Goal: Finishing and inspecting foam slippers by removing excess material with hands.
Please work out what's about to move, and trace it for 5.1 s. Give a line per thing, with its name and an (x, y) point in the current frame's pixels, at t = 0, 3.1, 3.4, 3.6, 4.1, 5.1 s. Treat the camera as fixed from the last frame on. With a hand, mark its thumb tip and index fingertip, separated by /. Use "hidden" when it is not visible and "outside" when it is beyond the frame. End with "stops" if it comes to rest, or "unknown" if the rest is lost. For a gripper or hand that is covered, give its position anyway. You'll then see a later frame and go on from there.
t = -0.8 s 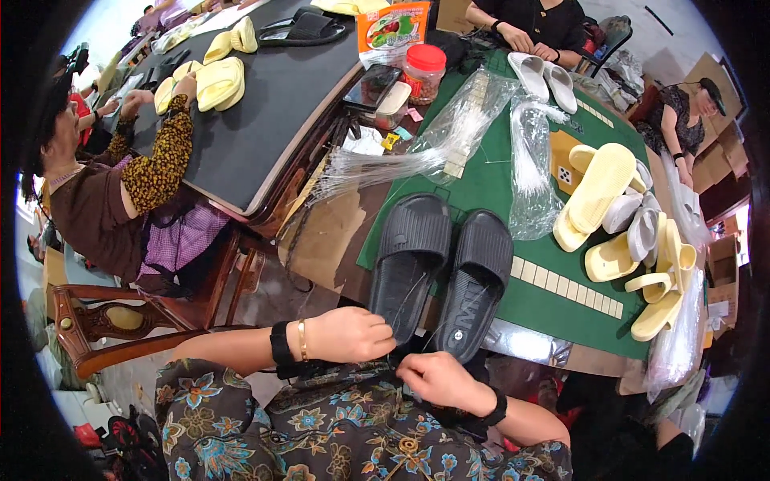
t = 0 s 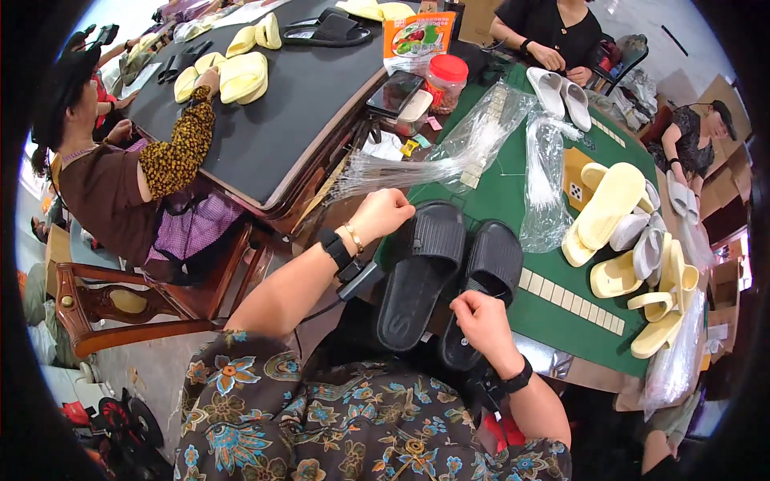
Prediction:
thin clear plastic loop fastener: (451, 271) (448, 297) (447, 296) (453, 297) (446, 293) (462, 272)
right hand: (457, 300)/(458, 303) (475, 308)/(481, 289) (471, 308)/(479, 288) (476, 308)/(482, 287) (471, 306)/(479, 286) (481, 295)/(483, 286)

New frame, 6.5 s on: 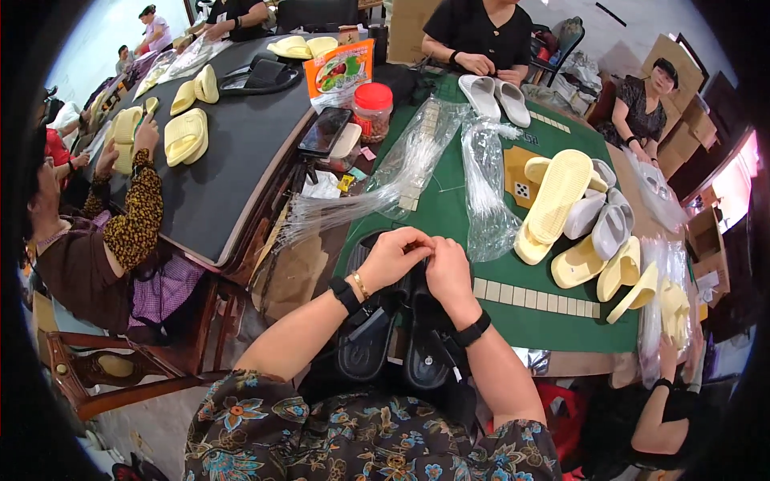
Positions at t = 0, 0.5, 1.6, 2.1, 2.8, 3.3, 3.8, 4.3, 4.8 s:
black foam slipper (left foot): (367, 322) (371, 318) (370, 323) (376, 303) (367, 300) (421, 289) (605, 217) stops
black foam slipper (right foot): (431, 331) (428, 321) (428, 324) (430, 313) (436, 301) (498, 283) (599, 297) stops
yellow foam slipper (left foot): (183, 139) (183, 139) (183, 139) (183, 139) (182, 145) (258, 162) (402, 296) (391, 309) (395, 298)
yellow foam slipper (right foot): (194, 130) (194, 130) (194, 130) (194, 130) (192, 132) (312, 120) (476, 281) (485, 293) (457, 316)
left hand: (425, 250)/(428, 244) (418, 240)/(422, 235) (426, 248)/(426, 245) (341, 173)/(337, 160) (173, 158)/(180, 152) (205, 209)/(216, 196) (334, 300)/(349, 289) (318, 304)/(336, 291) (378, 246)/(376, 221)
right hand: (431, 248)/(432, 246) (439, 246)/(438, 243) (436, 250)/(436, 248) (463, 255)/(467, 238) (391, 317)/(424, 324) (470, 287)/(478, 302) (533, 275)/(520, 269) (531, 290)/(527, 282) (505, 263)/(505, 247)

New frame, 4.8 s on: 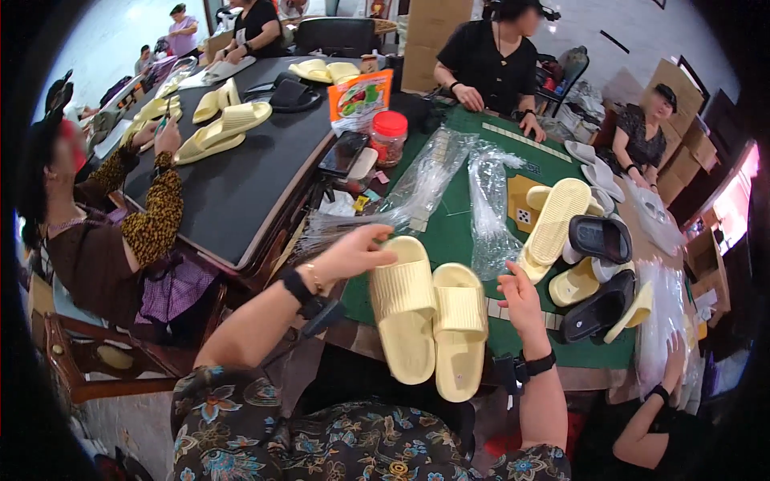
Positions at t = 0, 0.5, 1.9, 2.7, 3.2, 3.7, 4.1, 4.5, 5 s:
thin clear plastic loop fastener: hidden hidden (338, 221) (365, 281) (408, 401) (393, 387) (387, 389) (427, 318) (425, 311)
left hand: (390, 261)/(388, 239) (397, 314)/(401, 279) (316, 189)/(319, 192) (377, 319)/(380, 330) (382, 400)/(373, 406) (373, 379)/(368, 390) (372, 386)/(367, 396) (409, 320)/(408, 334) (375, 270)/(375, 277)
right hand: (505, 281)/(505, 268) (474, 329)/(483, 314) (477, 332)/(486, 310) (446, 370)/(449, 366) (438, 382)/(439, 379) (437, 356)/(439, 352) (434, 360)/(436, 355) (449, 351)/(450, 326) (491, 303)/(491, 295)

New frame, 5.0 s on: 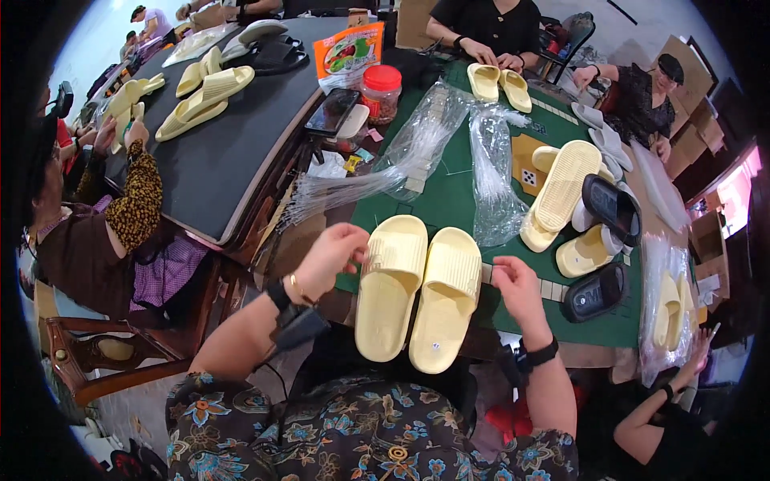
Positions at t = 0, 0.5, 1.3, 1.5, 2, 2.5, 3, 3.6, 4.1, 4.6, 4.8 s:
thin clear plastic loop fastener: (423, 279) (430, 270) (438, 224) (437, 226) (437, 227) stops
left hand: (368, 235)/(368, 243) (379, 219)/(369, 204) (429, 230)/(430, 221) (430, 229)/(433, 219) (428, 229)/(434, 220) (427, 229)/(435, 218) (430, 233)/(434, 225) stops
right hand: (495, 271)/(494, 262) (485, 239)/(483, 234) (447, 237)/(444, 226) (446, 235)/(442, 231) (446, 232)/(445, 233) (444, 233)/(444, 235) (442, 234)/(442, 234) (449, 234)/(447, 236) (447, 234)/(446, 237) stops

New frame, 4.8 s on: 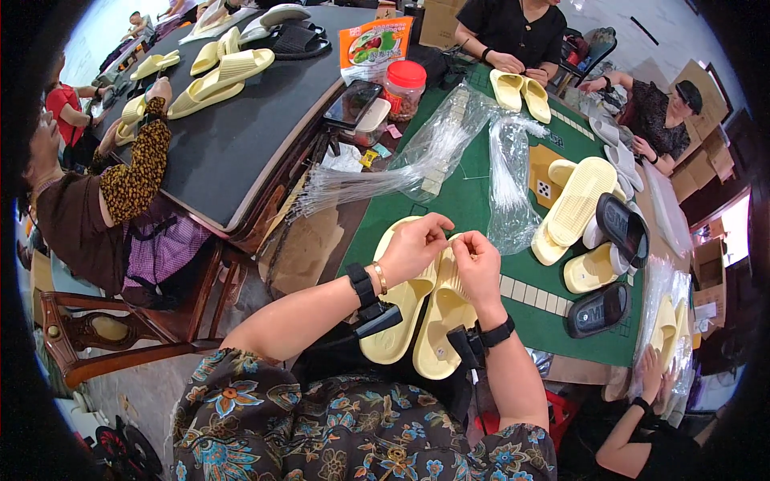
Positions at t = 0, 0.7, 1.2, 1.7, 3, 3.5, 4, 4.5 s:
left hand: (443, 243)/(449, 230) (441, 246)/(443, 235) (436, 228)/(440, 218) (435, 232)/(441, 227) (439, 238)/(444, 233) (443, 238)/(446, 235) (378, 140)/(380, 136) (252, 89)/(251, 88)

